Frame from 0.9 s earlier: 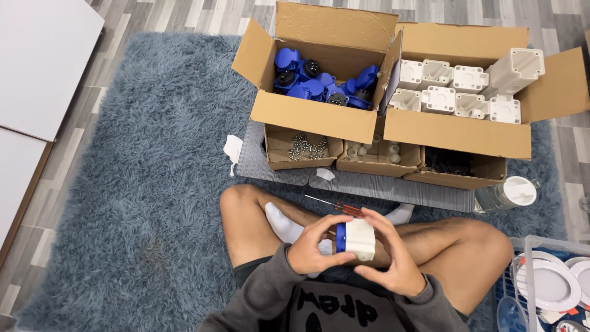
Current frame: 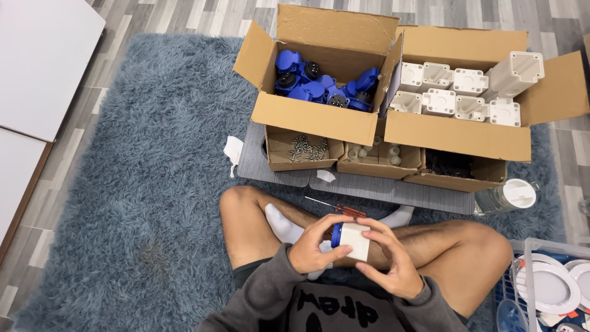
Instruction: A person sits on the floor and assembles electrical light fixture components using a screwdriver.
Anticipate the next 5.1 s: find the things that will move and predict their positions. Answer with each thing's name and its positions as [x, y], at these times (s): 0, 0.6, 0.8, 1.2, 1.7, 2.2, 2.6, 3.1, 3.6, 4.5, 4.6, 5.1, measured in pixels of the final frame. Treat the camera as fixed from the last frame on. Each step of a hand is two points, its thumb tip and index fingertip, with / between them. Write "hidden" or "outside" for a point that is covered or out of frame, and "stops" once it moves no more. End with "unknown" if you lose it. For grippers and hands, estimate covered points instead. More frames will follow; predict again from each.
left hand: [348, 251]/[351, 219] [350, 255]/[350, 217] [348, 251]/[350, 219] [350, 263]/[353, 227] [347, 252]/[349, 217] [351, 264]/[354, 231] [354, 265]/[353, 220] [349, 257]/[351, 222] [351, 260]/[350, 215] [352, 262]/[352, 220] [350, 256]/[349, 216] [350, 258]/[351, 221]
right hand: [360, 267]/[362, 233] [362, 257]/[364, 222] [364, 262]/[362, 234] [374, 241]/[366, 216] [364, 262]/[366, 226] [370, 244]/[365, 215] [359, 257]/[363, 219] [356, 265]/[362, 221] [360, 256]/[365, 218] [361, 253]/[363, 217] [361, 257]/[364, 219] [359, 264]/[363, 229]

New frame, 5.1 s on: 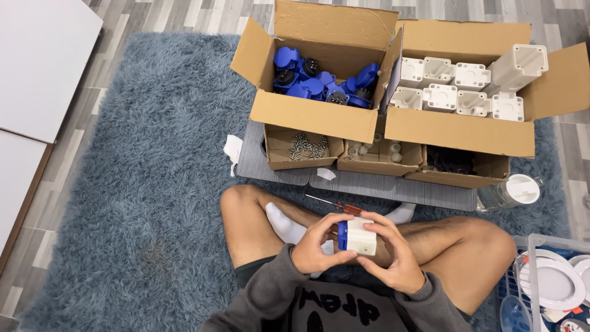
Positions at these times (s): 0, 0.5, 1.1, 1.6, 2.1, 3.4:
white socket box with blue cap: [358, 236] [358, 236] [357, 238] [366, 240] [397, 255] hidden
left hand: [351, 256]/[352, 219] [352, 259]/[353, 217] [354, 258]/[356, 225] [347, 252]/[353, 219] [350, 249]/[350, 224] [343, 241]/[346, 226]
right hand: [361, 262]/[364, 227] [365, 253]/[367, 218] [369, 257]/[368, 215] [371, 259]/[371, 218] [389, 273]/[400, 231] outside

